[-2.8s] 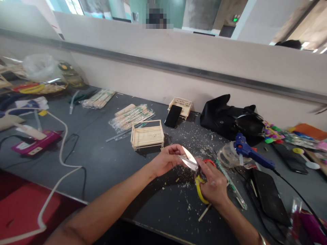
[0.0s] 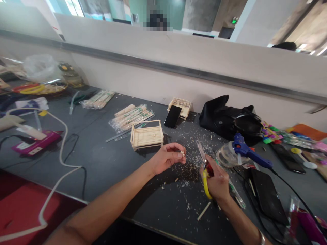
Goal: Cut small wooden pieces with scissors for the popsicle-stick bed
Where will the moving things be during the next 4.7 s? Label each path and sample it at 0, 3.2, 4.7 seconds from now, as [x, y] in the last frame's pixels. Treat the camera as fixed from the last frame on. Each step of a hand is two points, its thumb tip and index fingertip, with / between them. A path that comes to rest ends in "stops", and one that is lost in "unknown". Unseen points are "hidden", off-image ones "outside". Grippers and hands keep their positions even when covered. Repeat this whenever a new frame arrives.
left hand: [185, 157]/[182, 152] [156, 155]/[161, 156] [186, 156]/[185, 152]

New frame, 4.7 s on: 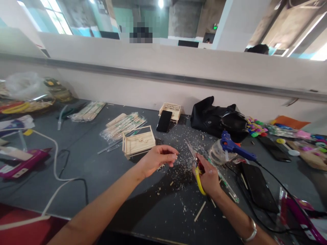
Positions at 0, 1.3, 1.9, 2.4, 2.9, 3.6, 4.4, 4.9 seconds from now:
scissors with red and yellow handles: [197, 165] [191, 170] [191, 171] [190, 171] [191, 171] [194, 168] [190, 171] [190, 171]
right hand: [196, 164]/[192, 154] [194, 172]/[186, 154] [192, 173]/[184, 154] [193, 173]/[183, 156] [194, 173]/[184, 156] [197, 168]/[189, 154] [192, 172]/[184, 157] [191, 174]/[184, 157]

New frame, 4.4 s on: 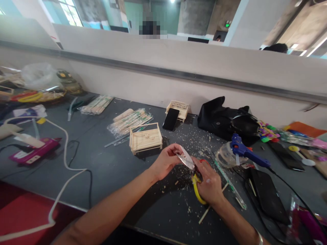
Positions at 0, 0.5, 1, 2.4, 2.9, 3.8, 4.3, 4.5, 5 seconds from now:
small wooden piece: [180, 154] [181, 154] [182, 155] [185, 154] [182, 153] [189, 161] stops
left hand: [188, 162]/[183, 154] [189, 161]/[181, 153] [189, 162]/[181, 152] [188, 156]/[182, 152] [186, 156]/[182, 151] [192, 165]/[187, 160] stops
right hand: [197, 173]/[190, 157] [196, 175]/[190, 157] [196, 175]/[191, 156] [197, 169]/[194, 158] [199, 168]/[195, 157] [193, 161]/[188, 159] [193, 162]/[189, 165] [193, 163]/[190, 166] [196, 158]/[194, 161]

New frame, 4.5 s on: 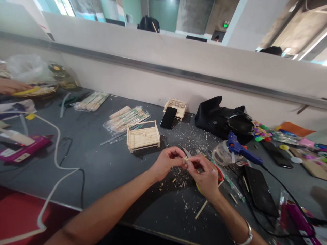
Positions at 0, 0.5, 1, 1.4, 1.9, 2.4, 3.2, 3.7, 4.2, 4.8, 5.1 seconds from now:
blue hot glue gun: [240, 149] [240, 149] [240, 149] [240, 149] [236, 146] [242, 151] [211, 165] [211, 164] [208, 163] stops
small wooden piece: [186, 159] [185, 158] [182, 152] stops
left hand: [189, 162]/[184, 158] [187, 161]/[184, 156] [185, 155]/[182, 151] [183, 154]/[181, 151] [182, 156]/[180, 150] [183, 154]/[180, 151] [183, 155]/[181, 152] [183, 155]/[181, 152] [182, 155]/[181, 152] [183, 154]/[181, 151] [182, 154]/[182, 149]
right hand: [190, 161]/[187, 164] [193, 156]/[191, 159] [195, 158]/[194, 163] [199, 161]/[196, 165] [235, 156]/[241, 140] [232, 155]/[230, 154] [208, 169]/[202, 173] [208, 169]/[202, 174] [207, 166]/[200, 174] stops

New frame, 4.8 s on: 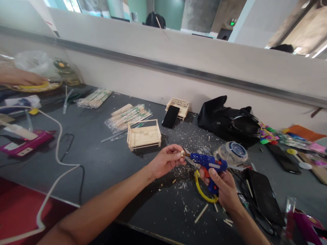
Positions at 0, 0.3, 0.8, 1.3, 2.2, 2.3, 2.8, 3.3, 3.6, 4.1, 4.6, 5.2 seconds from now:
blue hot glue gun: [210, 165] [210, 164] [209, 164] [211, 163] [237, 164] [251, 160] [244, 150] [247, 156] stops
small wooden piece: [183, 153] [183, 152] [183, 152] [182, 152] [182, 151] [181, 151] [181, 152] [182, 153] [183, 155] [185, 156] [188, 160] [188, 160]
left hand: [184, 155]/[182, 152] [183, 155]/[183, 149] [183, 155]/[183, 150] [183, 154]/[183, 149] [183, 152]/[182, 148] [183, 152]/[182, 148] [182, 153]/[182, 149] [185, 155]/[183, 151] [185, 156]/[184, 152] [187, 157]/[186, 153] [190, 162]/[188, 158] [190, 163]/[189, 159]
right hand: [209, 167]/[201, 175] [209, 167]/[202, 175] [208, 166]/[201, 174] [209, 166]/[203, 173] [230, 168]/[225, 161] [240, 162]/[244, 150] [237, 153]/[249, 139] [200, 164]/[195, 159] [194, 159]/[194, 162] [193, 157]/[191, 160] [192, 159]/[189, 163] [191, 160]/[188, 165]

